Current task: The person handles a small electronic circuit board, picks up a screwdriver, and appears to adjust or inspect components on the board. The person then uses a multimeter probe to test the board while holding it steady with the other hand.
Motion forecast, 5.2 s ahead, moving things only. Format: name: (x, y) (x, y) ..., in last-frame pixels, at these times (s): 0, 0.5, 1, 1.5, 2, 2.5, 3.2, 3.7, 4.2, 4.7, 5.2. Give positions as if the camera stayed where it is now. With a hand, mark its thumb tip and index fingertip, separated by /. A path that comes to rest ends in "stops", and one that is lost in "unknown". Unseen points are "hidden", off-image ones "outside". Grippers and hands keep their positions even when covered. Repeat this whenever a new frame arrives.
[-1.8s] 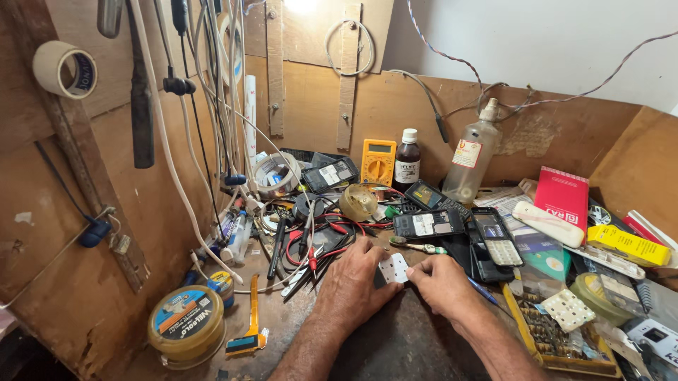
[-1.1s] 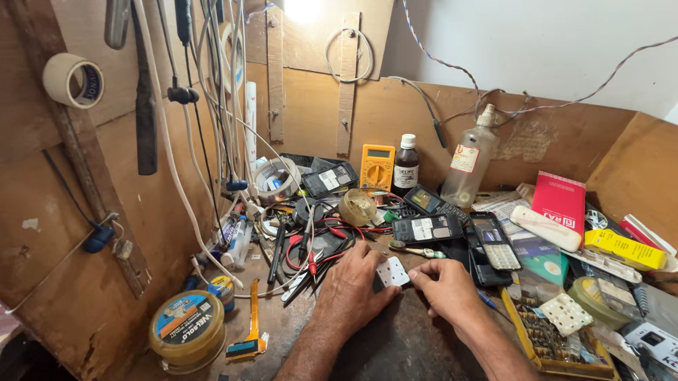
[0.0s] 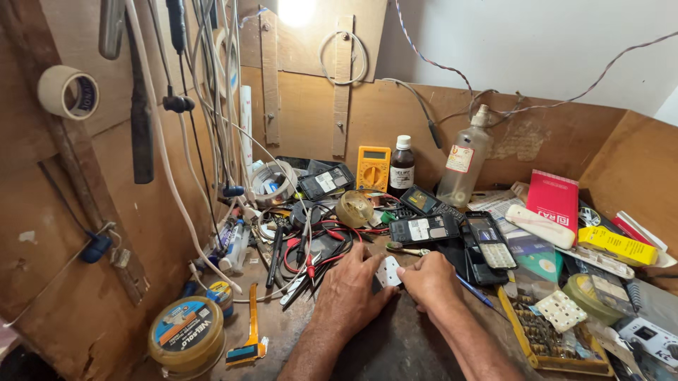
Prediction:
left hand: (392, 293)/(379, 257) (392, 292)/(381, 258) (393, 291)/(380, 257) (392, 292)/(380, 257) (391, 293)/(381, 259) (392, 293)/(383, 259) (386, 294)/(378, 256) (383, 298)/(358, 230) stops
right hand: (398, 271)/(409, 281) (397, 273)/(411, 282) (396, 271)/(407, 272) (395, 271)/(407, 261) (396, 270)/(411, 262) (396, 273)/(410, 266) (390, 267)/(394, 266) (391, 266)/(399, 267) (395, 265)/(401, 269) (397, 265)/(402, 266) (393, 264)/(403, 258)

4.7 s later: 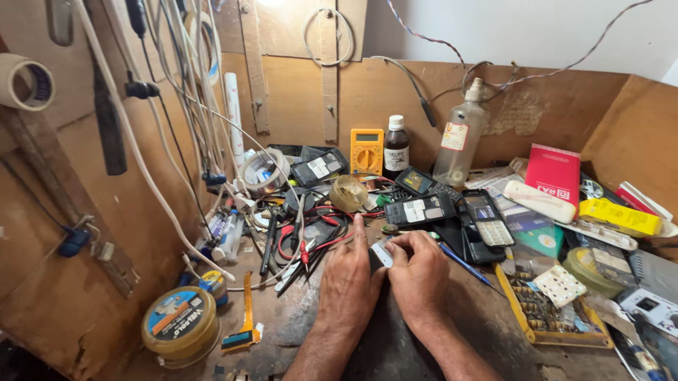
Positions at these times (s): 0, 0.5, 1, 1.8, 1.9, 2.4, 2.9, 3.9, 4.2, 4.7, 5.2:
left hand: (385, 275)/(352, 214) (386, 274)/(355, 211) (383, 268)/(357, 208) (380, 265)/(357, 214) (380, 265)/(357, 214) (382, 265)/(357, 214) (382, 265)/(358, 215) (387, 265)/(375, 242) (382, 263)/(371, 246) (377, 263)/(369, 245) (376, 266)/(364, 243)
right hand: (391, 246)/(396, 247) (388, 246)/(398, 239) (394, 246)/(402, 247) (395, 247)/(402, 250) (394, 246)/(401, 250) (395, 245)/(402, 250) (392, 245)/(400, 250) (431, 234)/(432, 233) (404, 244)/(404, 242) (417, 243)/(420, 241) (424, 242)/(415, 233)

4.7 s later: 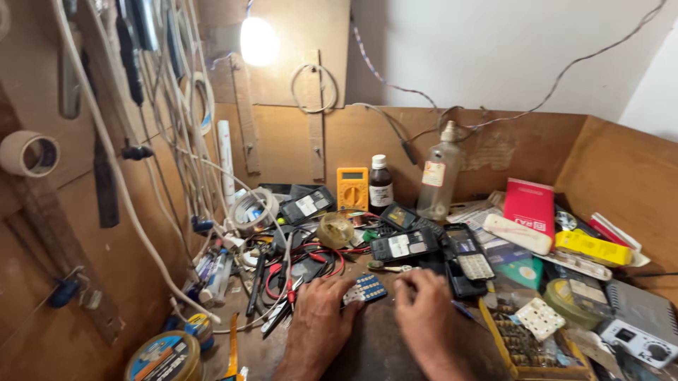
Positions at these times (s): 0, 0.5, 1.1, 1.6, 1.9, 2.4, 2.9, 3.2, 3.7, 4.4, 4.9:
small phone circuit board with white keypad sheet: (361, 291) (357, 291) (358, 292) (359, 289) (358, 280) (351, 278) (344, 272) (337, 266) (337, 266) (360, 295) (358, 295)
green and white toothbrush: (395, 268) (395, 268) (395, 268) (395, 268) (386, 270) (390, 253) (404, 225) (400, 239) (384, 246) (440, 279) (392, 296)
black phone with open back and white label: (405, 244) (397, 245) (394, 248) (386, 249) (384, 249) (391, 259) stops
left hand: (359, 303)/(351, 284) (358, 306)/(346, 283) (357, 305)/(346, 277) (355, 307)/(344, 276) (355, 296)/(342, 266) (352, 294)/(335, 261) (345, 288)/(325, 260) (339, 281)/(319, 256) (338, 281)/(319, 256) (357, 308)/(346, 273) (356, 311)/(350, 280)
right hand: (398, 281)/(401, 279) (406, 279)/(397, 271) (405, 274)/(400, 272) (404, 275)/(403, 266) (404, 278)/(402, 265) (399, 263)/(403, 256) (413, 220)/(414, 218) (404, 245)/(411, 241) (362, 272)/(401, 250) (431, 292)/(446, 283) (402, 303)/(404, 300)

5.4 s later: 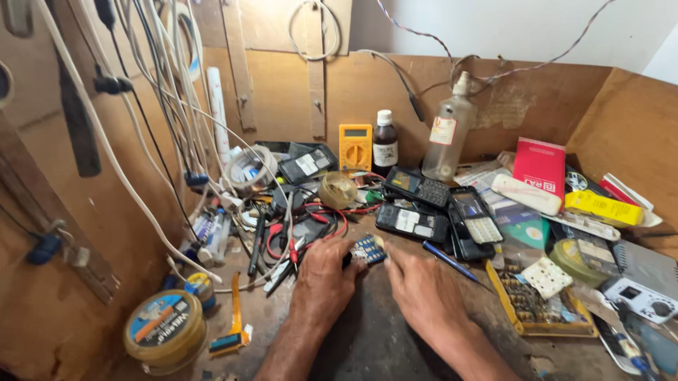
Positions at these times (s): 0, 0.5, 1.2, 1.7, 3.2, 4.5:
green and white toothbrush: (389, 253) (382, 250) (371, 248) (411, 258) (414, 256) (391, 250)
right hand: (389, 266)/(386, 247) (379, 261)/(375, 243) (379, 265)/(376, 251) (412, 245)/(428, 232) (409, 266)/(430, 251) (395, 268)/(391, 248)

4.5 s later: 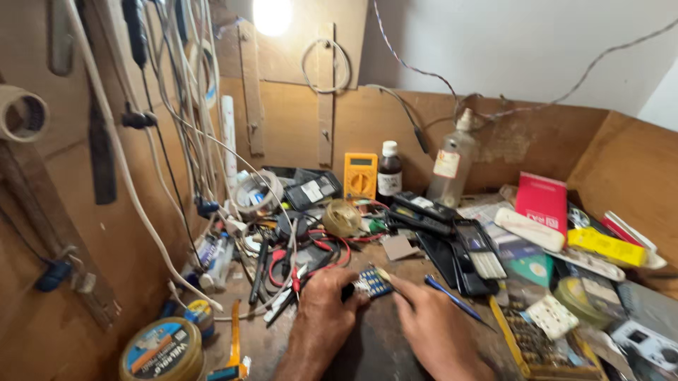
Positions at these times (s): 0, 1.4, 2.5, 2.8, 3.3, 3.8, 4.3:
green and white toothbrush: (393, 283) (377, 288) (387, 300) (386, 286) (407, 283) (399, 260) (401, 262)
right hand: (396, 300)/(393, 279) (381, 297)/(376, 278) (393, 306)/(387, 285) (389, 294)/(387, 278) (408, 293)/(409, 281) (391, 284)/(401, 283) (390, 286)/(401, 285)

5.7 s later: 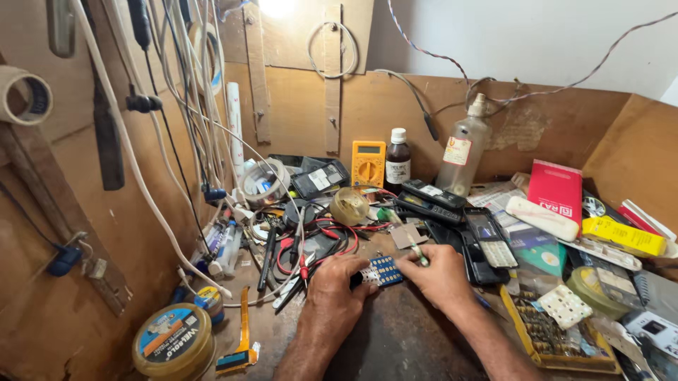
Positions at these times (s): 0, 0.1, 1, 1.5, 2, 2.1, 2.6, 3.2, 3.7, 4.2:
green and white toothbrush: (414, 247) (405, 242) (400, 233) (396, 238) (416, 254) (414, 256) (424, 269) hidden hidden hidden
left hand: (373, 287)/(365, 263) (373, 288)/(364, 265) (373, 286)/(365, 264) (374, 287)/(367, 263) (375, 291)/(351, 228) (374, 295)/(349, 226) (376, 290)/(348, 227) (385, 291)/(369, 230) (381, 288)/(366, 230) (383, 290)/(371, 232)
right hand: (399, 263)/(408, 261) (398, 263)/(407, 261) (394, 253)/(402, 253) (388, 261)/(403, 260) (412, 258)/(426, 253) (416, 263)/(431, 255) (410, 252)/(429, 243) (391, 256)/(392, 256) (399, 262)/(395, 253) (405, 254)/(397, 253)

